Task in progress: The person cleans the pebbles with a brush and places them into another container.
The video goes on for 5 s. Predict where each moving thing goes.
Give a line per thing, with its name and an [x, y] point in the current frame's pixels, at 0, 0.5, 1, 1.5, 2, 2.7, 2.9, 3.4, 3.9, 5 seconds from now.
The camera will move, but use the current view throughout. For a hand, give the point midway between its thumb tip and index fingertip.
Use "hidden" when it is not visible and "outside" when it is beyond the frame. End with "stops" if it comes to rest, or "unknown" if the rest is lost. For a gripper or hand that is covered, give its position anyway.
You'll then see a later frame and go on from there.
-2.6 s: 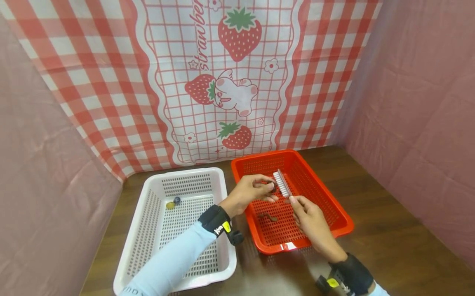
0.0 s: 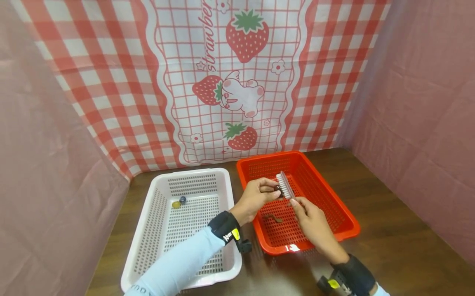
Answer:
dark maroon pebble: [278, 189] [272, 182] [276, 188] [276, 186] [275, 188] [271, 181] [277, 191] [270, 182] [272, 187] [268, 182]

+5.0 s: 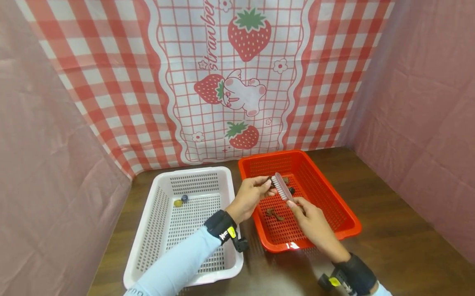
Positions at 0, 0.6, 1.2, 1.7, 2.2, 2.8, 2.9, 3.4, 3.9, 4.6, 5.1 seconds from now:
dark maroon pebble: [269, 181] [272, 187] [271, 184] [269, 184] [244, 169] [224, 169] [223, 170] [216, 171] [210, 177] hidden hidden
left hand: [278, 181] [276, 184] [280, 185] [278, 186] [252, 170] [232, 170] [231, 170] [222, 175] [213, 182] [209, 188] [202, 192]

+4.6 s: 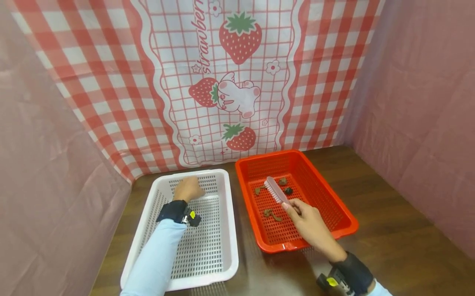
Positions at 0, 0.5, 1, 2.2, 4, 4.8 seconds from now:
pink scrub brush with white bristles: [280, 195] [279, 194] [280, 195] [295, 186] stops
dark green-black pebble: [288, 191] [288, 191] [288, 191] [288, 191] hidden [279, 180]
left hand: [206, 190] [200, 194] [198, 195] [222, 176] [297, 188] [286, 183]
right hand: [286, 204] [286, 205] [286, 205] [299, 198] stops

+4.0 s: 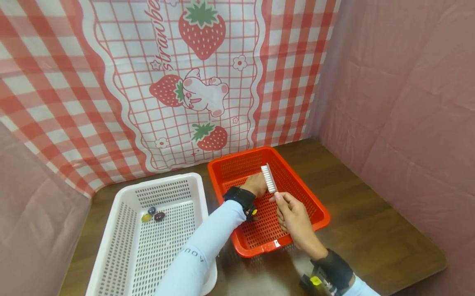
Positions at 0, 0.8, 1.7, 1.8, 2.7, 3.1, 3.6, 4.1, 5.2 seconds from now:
pink scrub brush with white bristles: [272, 185] [273, 184] [263, 188] [262, 189] stops
dark green-black pebble: hidden [254, 179] [249, 191] [249, 192] [246, 186] [248, 186] [242, 178] [247, 183] [246, 186]
left hand: [272, 184] [261, 182] [257, 190] [258, 189] [255, 185] [254, 184] [251, 180] [251, 179] [253, 183]
right hand: [277, 196] [277, 195] [268, 199] [268, 200] [267, 201] stops

